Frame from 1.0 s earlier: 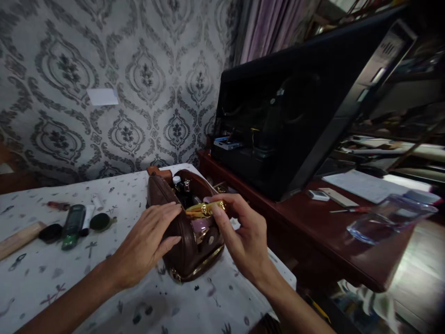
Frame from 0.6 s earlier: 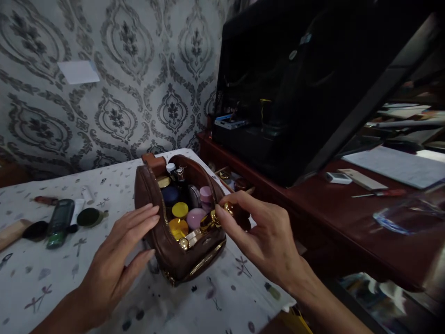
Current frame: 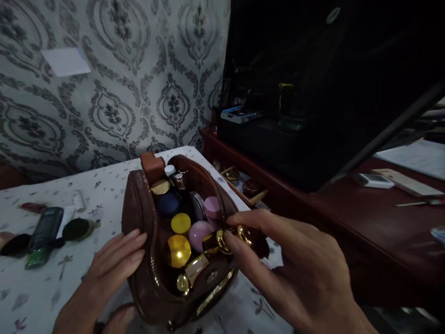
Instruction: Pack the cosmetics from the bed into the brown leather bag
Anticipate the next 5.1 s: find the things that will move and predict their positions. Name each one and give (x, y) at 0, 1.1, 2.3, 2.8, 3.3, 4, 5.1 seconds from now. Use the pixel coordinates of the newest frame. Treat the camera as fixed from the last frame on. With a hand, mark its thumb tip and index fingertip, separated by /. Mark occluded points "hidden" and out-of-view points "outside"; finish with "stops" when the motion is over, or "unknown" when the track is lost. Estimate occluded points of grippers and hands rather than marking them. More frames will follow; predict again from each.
slim amber bottle with gold cap: (224, 241) (216, 224) (195, 181) hidden hidden hidden hidden
right hand: (228, 228)/(228, 230) (230, 217)/(219, 202) (202, 183)/(197, 183) (202, 178)/(196, 180) (201, 184)/(203, 192) (203, 186)/(203, 193) (194, 175)/(197, 181)

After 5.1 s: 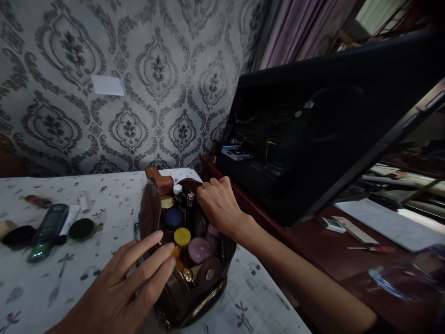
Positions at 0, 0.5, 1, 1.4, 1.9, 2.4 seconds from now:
left hand: (166, 326)/(173, 262) (158, 303)/(175, 263) outside/(174, 262) (169, 329)/(175, 262) (157, 297)/(175, 262) (152, 287)/(173, 264)
right hand: (202, 197)/(202, 202) (202, 191)/(202, 199) (208, 208)/(204, 209) (205, 206)/(200, 201) (183, 199)/(179, 196) (195, 205)/(191, 206)

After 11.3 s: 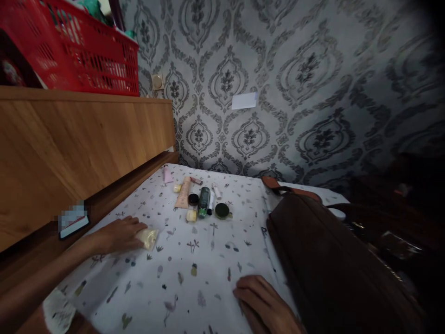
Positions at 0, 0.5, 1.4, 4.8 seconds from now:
pale yellow squeeze tube: (147, 238) (180, 257) (246, 291) hidden
left hand: (143, 239)/(145, 232) (174, 267)/(177, 258) (238, 229)/(233, 259) (353, 305)/(412, 297)
right hand: (245, 301)/(232, 300) (243, 303)/(230, 302) outside/(256, 288) (362, 222)/(347, 234)

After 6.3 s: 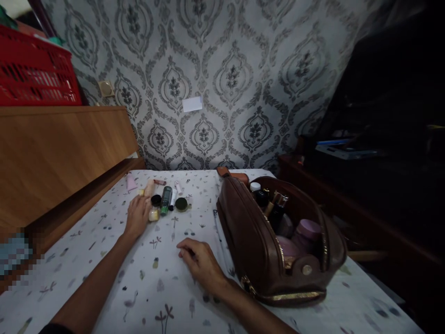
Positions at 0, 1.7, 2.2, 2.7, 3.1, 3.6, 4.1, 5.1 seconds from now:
green bottle with green cap: (166, 199) hidden (171, 204) (171, 216) (173, 216) (174, 229) (171, 244) (164, 277)
right hand: (183, 252)/(175, 250) (177, 256)/(171, 249) (180, 254)/(173, 251) (191, 242)/(183, 235) (192, 240)/(183, 237) (192, 242)/(184, 229) (189, 240)/(185, 234) (168, 274)/(175, 271)

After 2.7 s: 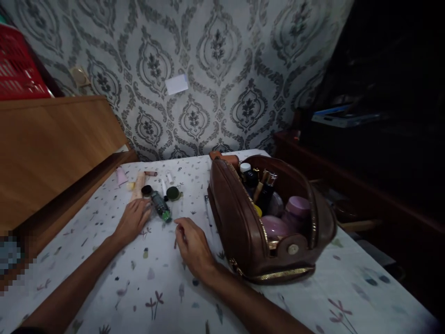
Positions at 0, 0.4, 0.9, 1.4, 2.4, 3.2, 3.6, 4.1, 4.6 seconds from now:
green bottle with green cap: (161, 206) (164, 206) (162, 219) (160, 233) (152, 266) (197, 234) (352, 200) (272, 187) (253, 183)
left hand: (150, 209)/(151, 202) (157, 201)/(161, 188) (157, 226)/(157, 215) (151, 246)/(158, 226) (153, 273)/(150, 257) (183, 215)/(196, 215) (238, 220)/(259, 206) (220, 229)/(250, 214) (219, 230)/(248, 215)
right hand: (179, 230)/(171, 224) (179, 228)/(170, 226) (180, 230)/(172, 218) (177, 228)/(174, 222) (155, 264)/(164, 259) (236, 234)/(233, 223) (440, 182)/(430, 176) (280, 173)/(279, 174) (250, 181)/(258, 185)

